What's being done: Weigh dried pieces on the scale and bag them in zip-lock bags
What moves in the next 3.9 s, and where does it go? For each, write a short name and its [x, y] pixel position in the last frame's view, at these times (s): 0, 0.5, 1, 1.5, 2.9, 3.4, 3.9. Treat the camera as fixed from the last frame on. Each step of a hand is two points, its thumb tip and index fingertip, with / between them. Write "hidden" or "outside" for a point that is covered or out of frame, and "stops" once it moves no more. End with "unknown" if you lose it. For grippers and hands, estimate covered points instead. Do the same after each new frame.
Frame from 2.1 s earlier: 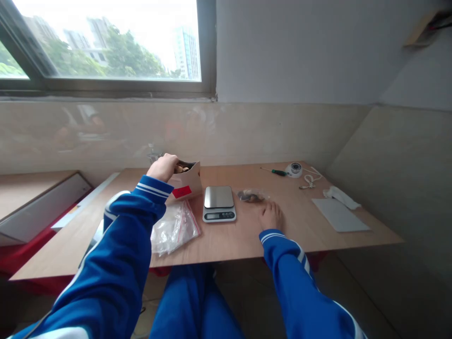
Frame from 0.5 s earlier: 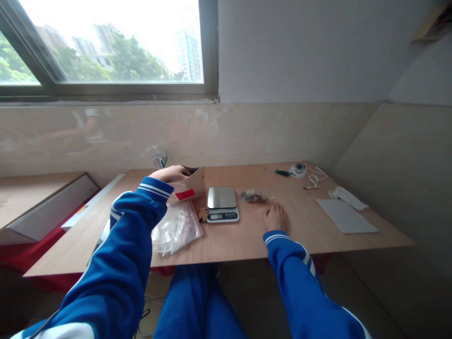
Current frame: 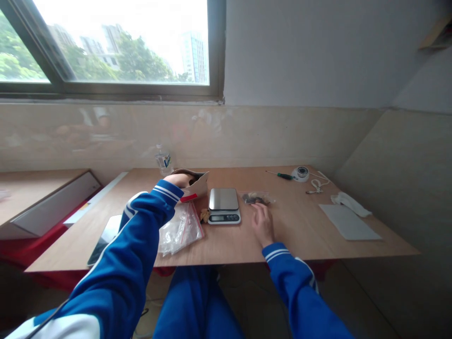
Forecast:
brown paper pouch with red label: [187, 187] [185, 186] [178, 182] [178, 182] hidden hidden [182, 184]
tan dried chunk: [205, 216] [201, 219] [223, 200] [227, 197] stops
pale curved dried slice: hidden hidden [184, 159] [216, 198] [219, 201] stops
right hand: [254, 213]/[250, 204] [202, 225]/[199, 215] [222, 201]/[223, 194] [266, 213]/[261, 212] stops

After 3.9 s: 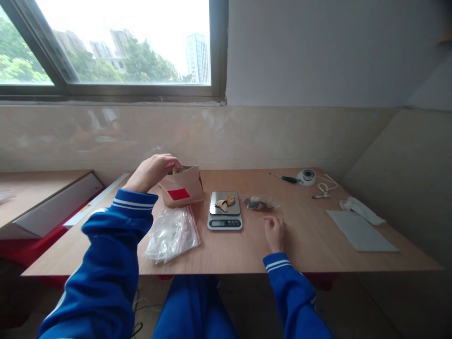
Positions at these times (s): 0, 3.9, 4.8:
small bunch of dried slices: [174, 169] [215, 198] [215, 198]

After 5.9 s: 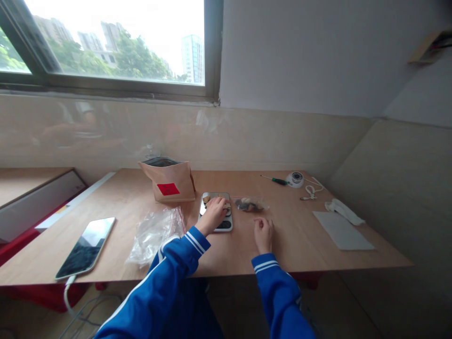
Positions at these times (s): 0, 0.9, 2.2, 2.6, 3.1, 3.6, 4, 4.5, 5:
left hand: [224, 209]/[230, 204] [172, 173]/[176, 171] unknown

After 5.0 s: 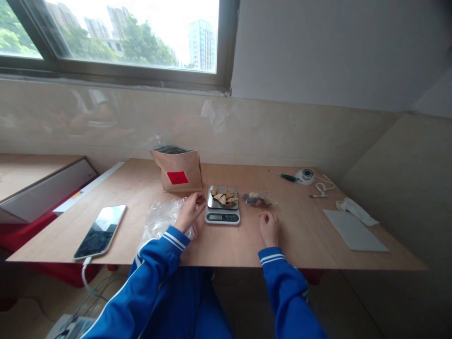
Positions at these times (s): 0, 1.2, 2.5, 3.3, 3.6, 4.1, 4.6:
clear zip-lock bag: hidden [173, 219] [173, 216] [206, 206] [202, 215] stops
left hand: [206, 204]/[206, 197] [184, 216]/[189, 219] [187, 217]/[189, 224] [187, 209]/[190, 224] [193, 205]/[193, 220] [196, 212]/[199, 226] [192, 212]/[198, 225]
right hand: [264, 215]/[260, 217] [264, 216]/[260, 217] [243, 219]/[238, 220] [223, 210]/[226, 223] [233, 205]/[231, 204] [232, 202]/[235, 202] [216, 194]/[215, 201]

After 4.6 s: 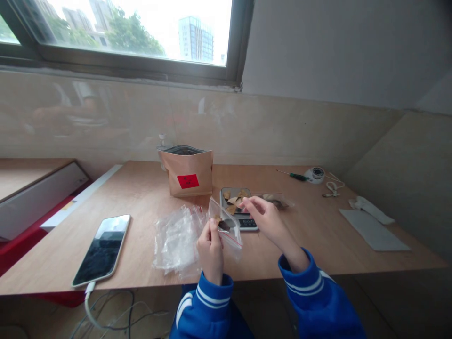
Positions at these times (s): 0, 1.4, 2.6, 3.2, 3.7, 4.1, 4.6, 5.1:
clear zip-lock bag: [225, 227] [220, 232] [221, 232] [219, 235] [219, 235] [219, 226] [236, 217] [241, 227]
bunch of tan dried pieces: [234, 202] [224, 210] [226, 192] [219, 238] [218, 231] [217, 223] [236, 219] [240, 231]
left hand: [213, 221]/[219, 236] [209, 221]/[215, 238] [209, 220]/[214, 236] [205, 221]/[209, 237] [204, 220]/[211, 237] [206, 220]/[215, 226] [212, 221]/[211, 216] [221, 223]/[226, 220]
right hand: [242, 200]/[239, 207] [223, 208]/[223, 213] [236, 190]/[229, 187] [244, 199]/[241, 192] [228, 200]/[225, 205] [227, 231]/[231, 207] [255, 211]/[248, 203] [259, 210]/[248, 198]

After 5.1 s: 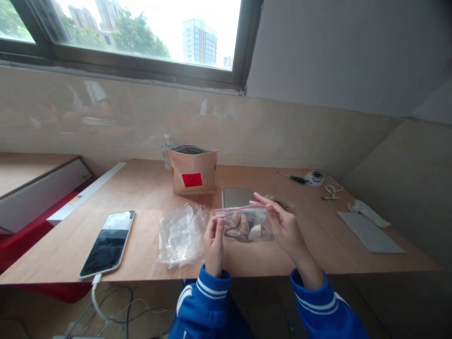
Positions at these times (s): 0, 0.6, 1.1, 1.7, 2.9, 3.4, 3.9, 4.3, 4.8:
clear zip-lock bag: [244, 224] [237, 234] [253, 228] [245, 230] [243, 234] [244, 233] [250, 213] [227, 219] [247, 231]
bunch of tan dried pieces: [243, 228] [237, 237] [251, 228] [243, 233] [239, 236] [241, 236] [245, 214] [222, 222] [244, 234]
left hand: [224, 220]/[229, 218] [214, 221]/[219, 225] [228, 226]/[233, 225] [215, 217]/[218, 221] [220, 220]/[220, 219] [222, 220]/[226, 214] [238, 229]/[230, 213] [229, 224]/[219, 215] [230, 226]/[229, 218]
right hand: [262, 208]/[251, 197] [257, 218]/[246, 221] [282, 219]/[276, 221] [270, 217]/[265, 215] [268, 222]/[262, 222] [263, 224]/[259, 222] [275, 215]/[269, 214] [255, 222]/[251, 224] [274, 218]/[270, 220]

